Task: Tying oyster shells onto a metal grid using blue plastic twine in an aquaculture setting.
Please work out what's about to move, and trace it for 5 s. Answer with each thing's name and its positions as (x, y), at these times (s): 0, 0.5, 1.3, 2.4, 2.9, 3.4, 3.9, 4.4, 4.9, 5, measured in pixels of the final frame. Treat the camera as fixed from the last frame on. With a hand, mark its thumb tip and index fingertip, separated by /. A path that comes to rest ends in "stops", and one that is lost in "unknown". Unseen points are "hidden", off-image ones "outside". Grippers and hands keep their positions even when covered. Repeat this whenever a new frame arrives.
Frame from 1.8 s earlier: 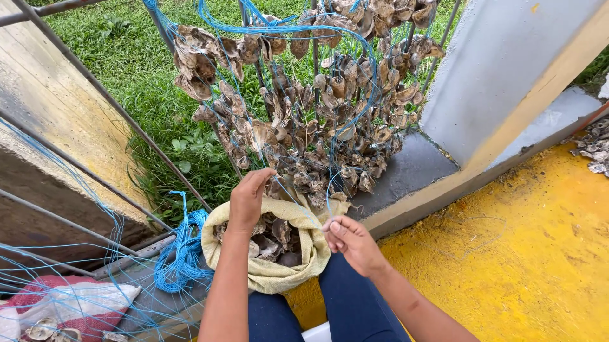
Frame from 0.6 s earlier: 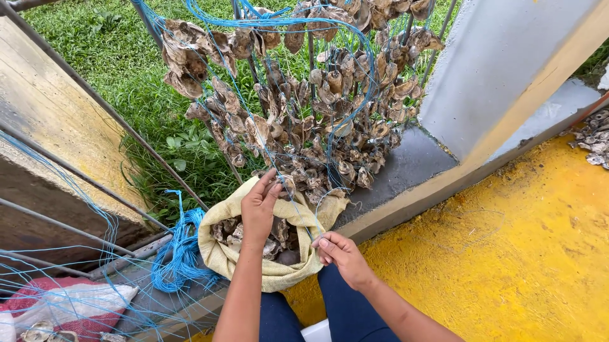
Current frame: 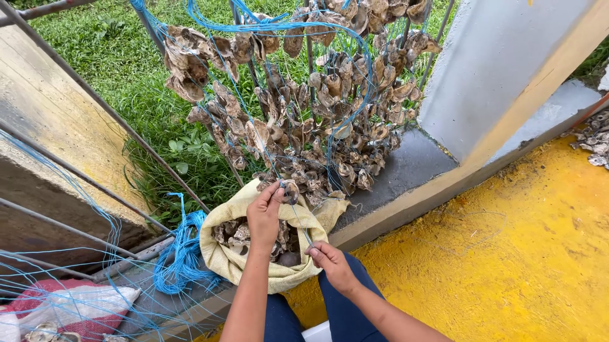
left hand: (282, 191)/(282, 181) (280, 191)/(279, 183) (280, 231)/(283, 226) (285, 240)/(274, 232) (253, 230)/(249, 229) (253, 222)/(249, 214) (285, 237)/(288, 232) (288, 238)/(289, 227) (291, 234)/(295, 221) (292, 233)/(294, 221)
right hand: (313, 251)/(307, 255) (310, 253)/(304, 258) (299, 248)/(297, 245) (306, 248)/(308, 250) (309, 239)/(312, 240) (302, 234)/(304, 227) (308, 228)/(311, 224) (309, 233)/(310, 225) stops

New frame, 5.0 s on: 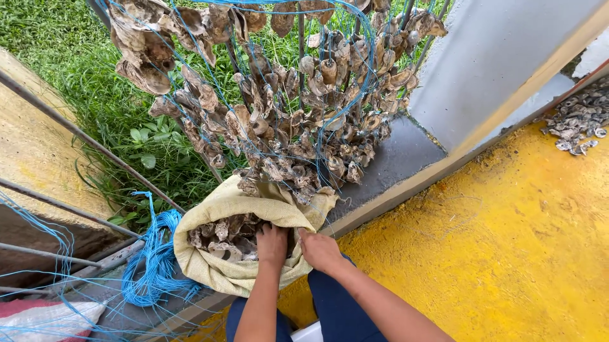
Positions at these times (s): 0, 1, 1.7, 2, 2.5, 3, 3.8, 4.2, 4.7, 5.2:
blue twine strand: hidden hidden (293, 242) (281, 230) (286, 226) (300, 217) (287, 227) (277, 236) (280, 246) (278, 239)
small white oyster shell: hidden hidden hidden hidden hidden hidden (279, 231) (269, 239) (267, 243) (278, 246)
left hand: (281, 236)/(283, 223) (269, 249)/(269, 242) (253, 246)/(253, 243) (255, 247)/(255, 245) (250, 243)/(251, 239) (275, 231)/(279, 229) (270, 232)/(276, 229) (254, 237)/(266, 234) (248, 238)/(261, 237) (269, 243)/(272, 237)
right hand: (302, 240)/(302, 228) (301, 242)/(302, 232) (294, 249)/(293, 238) (283, 234)/(282, 235) (283, 233)/(279, 231) (305, 219)/(300, 214) (290, 231)/(287, 224) (280, 247)/(273, 240) (281, 249)/(282, 244) (283, 246)/(283, 240)

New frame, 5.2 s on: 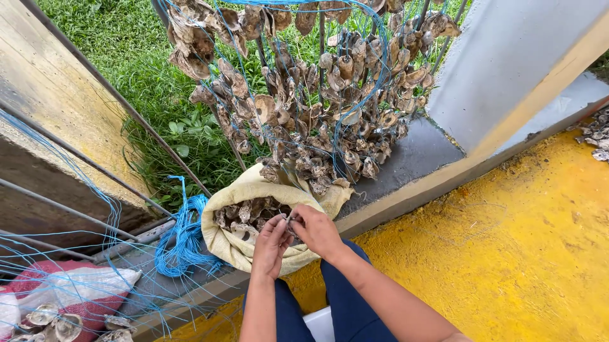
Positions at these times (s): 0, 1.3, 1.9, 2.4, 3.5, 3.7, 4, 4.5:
blue twine strand: (289, 218) (290, 232) (289, 238) (285, 238) (286, 214) (282, 207) (279, 210) (277, 213)
gray-brown oyster shell: hidden (271, 170) (278, 178) (281, 178) (278, 181) (265, 179) stops
left hand: (281, 223)/(284, 218) (298, 262)/(304, 262) (308, 275)/(311, 280) (283, 258)/(286, 248) (284, 215)/(286, 215) (282, 214)/(284, 208) (283, 218)/(283, 215) (279, 216)/(279, 213)
right hand: (293, 222)/(293, 217) (294, 228)/(294, 225) (289, 230)/(290, 226) (286, 231)/(286, 227) (288, 225)/(294, 225) (291, 217)/(294, 214) (291, 216)/(291, 210) (285, 225)/(281, 217)

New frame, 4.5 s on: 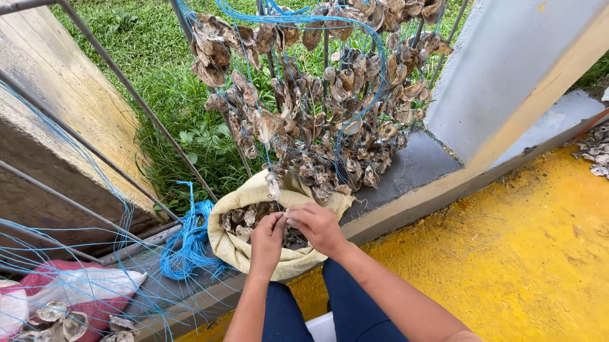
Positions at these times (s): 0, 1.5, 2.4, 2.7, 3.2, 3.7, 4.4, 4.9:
blue twine strand: (284, 215) (305, 225) (308, 228) (308, 228) (307, 229) (312, 235) (313, 234) (317, 238)
gray-brown oyster shell: (273, 184) (291, 183) (294, 183) (294, 183) (294, 184) (299, 172) hidden hidden
small white oyster shell: (290, 221) (307, 230) (313, 236) (313, 236) (312, 236) (313, 213) hidden hidden
left hand: (285, 219)/(285, 215) (300, 227)/(296, 215) (305, 230)/(305, 226) (303, 230)/(306, 227) (302, 231)/(305, 228) (299, 250)/(304, 245) (278, 223)/(279, 218) (298, 225)/(297, 220)
right hand: (291, 226)/(287, 217) (324, 241)/(316, 246) (324, 247)/(318, 253) (323, 249)/(317, 255) (322, 252)/(316, 257) (313, 240)/(313, 236) (316, 241)/(318, 241) (316, 244)/(319, 245)

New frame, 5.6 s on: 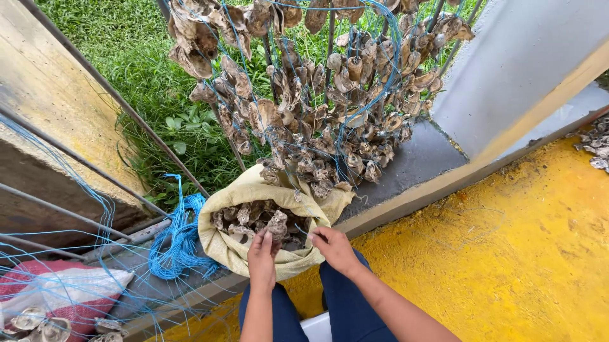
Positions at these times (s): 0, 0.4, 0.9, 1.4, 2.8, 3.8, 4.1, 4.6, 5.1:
blue twine strand: (304, 230) (304, 223) (305, 231) (305, 232) (305, 231) (293, 236) (297, 244) stops
small white oyster shell: (297, 196) (297, 196) (297, 196) (297, 196) (297, 196) (287, 211) (287, 229) (290, 227) (292, 227)
elongated brown and white oyster shell: (276, 226) (300, 232) (288, 229) (288, 231) (296, 238) (301, 268) (307, 280) (307, 261) (309, 247)
left hand: (268, 234)/(272, 230) (291, 233)/(303, 234) (275, 232)/(294, 231) (275, 234)/(291, 234) (283, 237)/(297, 237) (287, 258)/(292, 256) (297, 254)/(299, 250) (298, 247)/(299, 246) (296, 244)/(299, 244)
right hand: (310, 238)/(313, 239) (307, 228)/(304, 231) (307, 233)/(306, 230) (307, 235)/(307, 234) (307, 235)/(307, 237) (306, 254)/(302, 247) (301, 264)/(299, 261) (304, 257)/(306, 254) (309, 243)/(311, 232)

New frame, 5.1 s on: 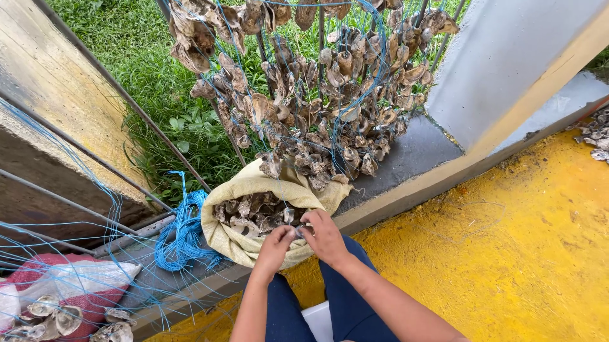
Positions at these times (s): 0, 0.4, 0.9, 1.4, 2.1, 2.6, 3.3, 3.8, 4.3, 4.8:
blue twine strand: (296, 228) (294, 240) (299, 250) (296, 249) (302, 255) (303, 256) (297, 225) (301, 227) (300, 219) (299, 219)
gray-brown oyster shell: (271, 165) (277, 170) (276, 172) (277, 173) (278, 175) (280, 171) (270, 164) (275, 158) (270, 163) (277, 168)
small white oyster shell: (288, 215) (283, 220) (284, 224) (292, 225) (293, 225) (295, 222) (286, 208) (302, 204) (289, 212) (293, 213)
elongated brown and white oyster shell: (305, 235) (306, 240) (307, 247) (309, 253) (309, 260) (305, 267) (309, 256) (307, 246) (304, 239) (304, 242)
left hand: (293, 232)/(296, 233) (293, 243)/(293, 238) (293, 251)/(296, 245) (296, 258)/(290, 236) (302, 259)/(304, 255) (299, 258)/(298, 252) (295, 247)/(297, 243) (295, 235)/(297, 233) (297, 224)/(297, 219) (297, 227)/(299, 224)
right hand: (305, 229)/(306, 219) (301, 244)/(308, 243) (307, 261)/(310, 265) (305, 270)/(309, 270) (312, 277)/(309, 270) (315, 274)/(316, 272) (305, 224)/(306, 233) (306, 230)/(302, 224) (307, 230)/(307, 225) (305, 223)/(302, 218)

